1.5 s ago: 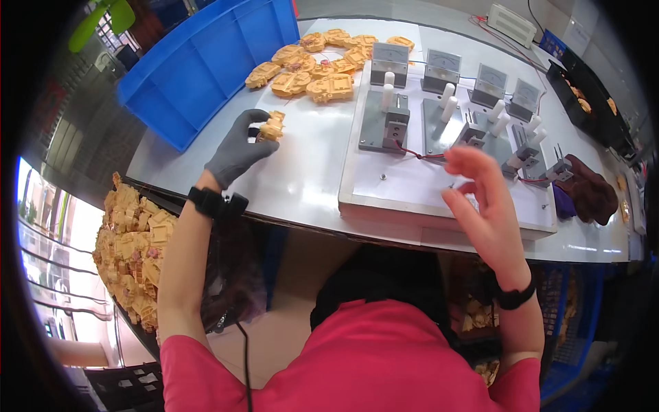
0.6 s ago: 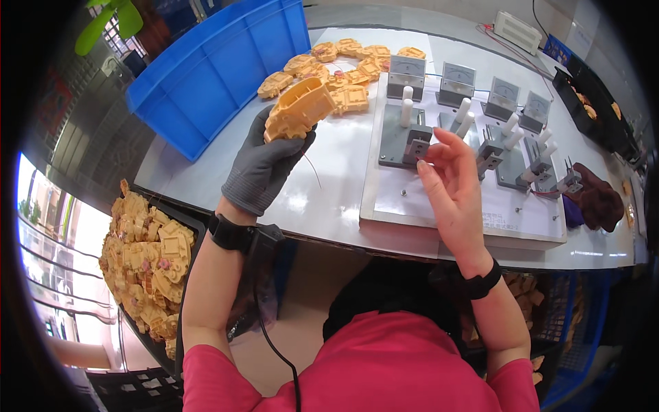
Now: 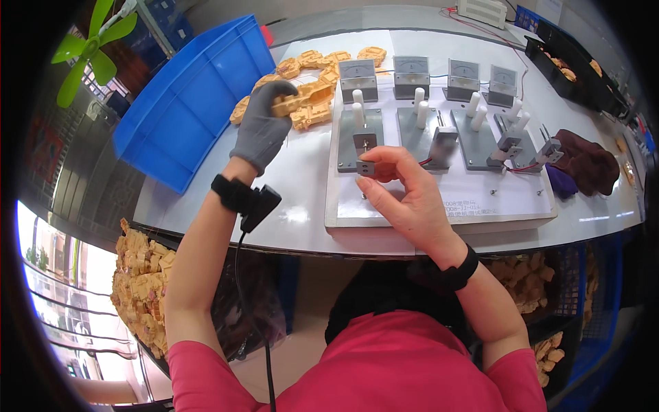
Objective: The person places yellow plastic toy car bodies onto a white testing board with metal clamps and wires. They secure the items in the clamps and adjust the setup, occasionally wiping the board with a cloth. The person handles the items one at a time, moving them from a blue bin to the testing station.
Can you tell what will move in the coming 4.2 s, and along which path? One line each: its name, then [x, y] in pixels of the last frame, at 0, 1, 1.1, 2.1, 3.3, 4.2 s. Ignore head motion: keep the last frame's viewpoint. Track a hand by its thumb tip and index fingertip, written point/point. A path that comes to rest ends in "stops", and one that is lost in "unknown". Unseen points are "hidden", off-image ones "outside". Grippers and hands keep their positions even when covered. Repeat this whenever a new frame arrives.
yellow plastic toy body: [301, 100] [357, 116] stops
yellow plastic toy body: hidden [284, 105] [284, 105] [278, 106] [375, 68] [415, 115]
left hand: [285, 112]/[293, 93] [295, 131]/[297, 97] [300, 132]/[300, 99] [239, 127]/[268, 110] [366, 55]/[370, 58] [402, 106]/[424, 99]
right hand: [362, 185]/[364, 160] [373, 182]/[379, 164] [373, 182]/[378, 166] [456, 157]/[464, 135] [437, 171]/[440, 154] [447, 166]/[453, 149]

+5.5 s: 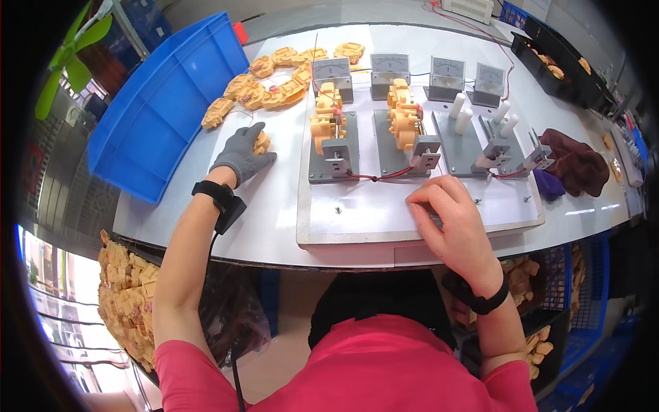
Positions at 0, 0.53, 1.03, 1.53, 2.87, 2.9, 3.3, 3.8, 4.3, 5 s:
yellow plastic toy body: [258, 143] [237, 131] [323, 79] [385, 49] [401, 50] [401, 50] [447, 70] [460, 126] [469, 118] [469, 118]
left hand: [272, 154]/[259, 124] [223, 115]/[242, 100] [281, 93]/[299, 50] [369, 90]/[389, 47] [371, 83]/[400, 47] [367, 81]/[400, 46] [466, 75]/[437, 49] [484, 127]/[464, 110] [312, 154]/[305, 115] [264, 219]/[263, 206]
right hand: [420, 208]/[420, 203] [465, 194]/[470, 177] [493, 156]/[500, 137] [486, 165]/[494, 149] [489, 166]/[494, 149] [489, 166]/[494, 150] [490, 167]/[489, 162] [490, 168]/[490, 160] [493, 162]/[500, 158] [486, 174]/[486, 178]

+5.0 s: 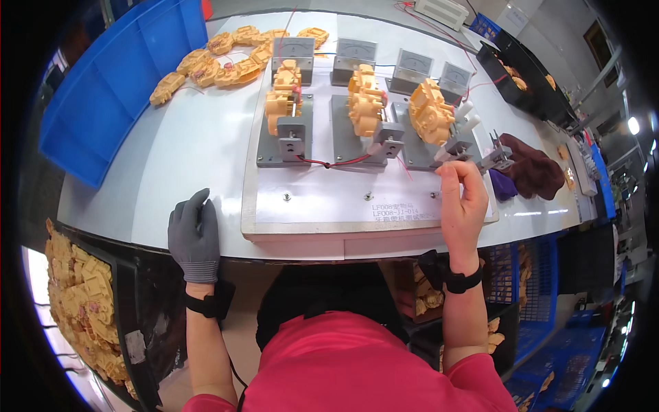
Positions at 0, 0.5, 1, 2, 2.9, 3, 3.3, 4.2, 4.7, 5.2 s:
right hand: [443, 169]/[443, 172] [438, 171]/[439, 174] [436, 179]/[437, 174] [444, 198]/[442, 192] [448, 188]/[450, 182] [433, 191]/[434, 181] [382, 196]/[383, 190] [382, 199]/[380, 194] [349, 312]/[319, 224] outside/[180, 342]

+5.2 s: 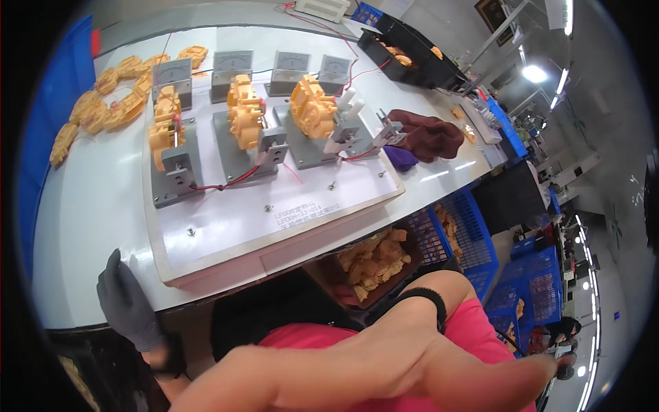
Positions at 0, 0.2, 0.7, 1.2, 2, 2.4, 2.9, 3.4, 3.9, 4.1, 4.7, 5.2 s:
brown cloth: [427, 135] [427, 135] [427, 135] [427, 135] [427, 135] [427, 135] [439, 133] outside [78, 95] [60, 119] [120, 38] [79, 84]
left hand: [120, 269]/[115, 251] [121, 266]/[116, 249] [125, 266]/[120, 250] [126, 262]/[122, 249] [131, 263]/[126, 249] [124, 267]/[118, 250] [132, 269]/[127, 255] [131, 275]/[113, 253] [138, 274]/[83, 253] stops
right hand: [540, 354]/outside outside [242, 304]/[195, 272] [211, 228]/[203, 218] [243, 243]/[233, 214] [430, 110]/[438, 99] [450, 126]/[451, 122] outside [102, 47]/[101, 54] [79, 62]/[74, 77] unknown

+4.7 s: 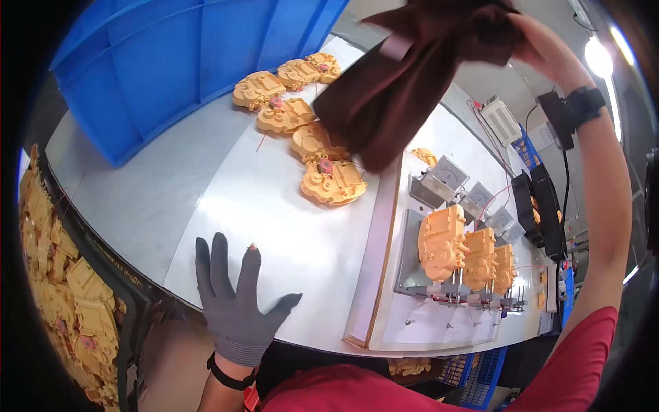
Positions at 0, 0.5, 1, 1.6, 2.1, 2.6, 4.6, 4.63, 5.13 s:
brown cloth: [412, 72] [340, 66] [345, 41] [520, 89] [370, 40] [372, 60] [520, 281] stops
left hand: [290, 293]/[249, 245] [286, 292]/[245, 246] [283, 291]/[239, 243] [283, 291]/[244, 242] [277, 287]/[238, 236] [275, 284]/[236, 235] [240, 256]/[213, 214] stops
right hand: [505, 18]/[490, 15] [363, 42]/[343, 32] outside [561, 57]/[554, 34] outside unknown

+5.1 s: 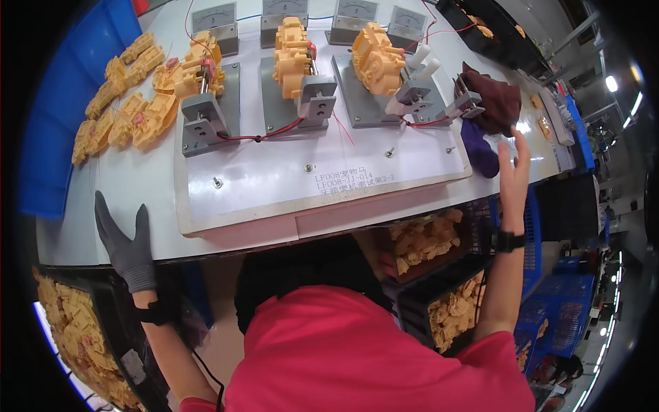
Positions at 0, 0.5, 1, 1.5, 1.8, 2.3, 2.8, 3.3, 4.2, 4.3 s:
left hand: [135, 208]/[99, 191] [139, 206]/[103, 188] [142, 207]/[105, 190] [165, 235]/[160, 225] [214, 196]/[205, 181] [221, 190]/[213, 177] [214, 204]/[208, 191] [204, 220]/[200, 201] [213, 211]/[208, 192] [222, 206]/[216, 188]
right hand: [505, 143]/[511, 131] [395, 158]/[396, 145] [324, 175]/[324, 163] [420, 160]/[413, 147] [492, 166]/[492, 157] [498, 168]/[497, 156] [271, 198]/[265, 174] [258, 185]/[251, 161] [278, 185]/[271, 162] [280, 182]/[272, 157]

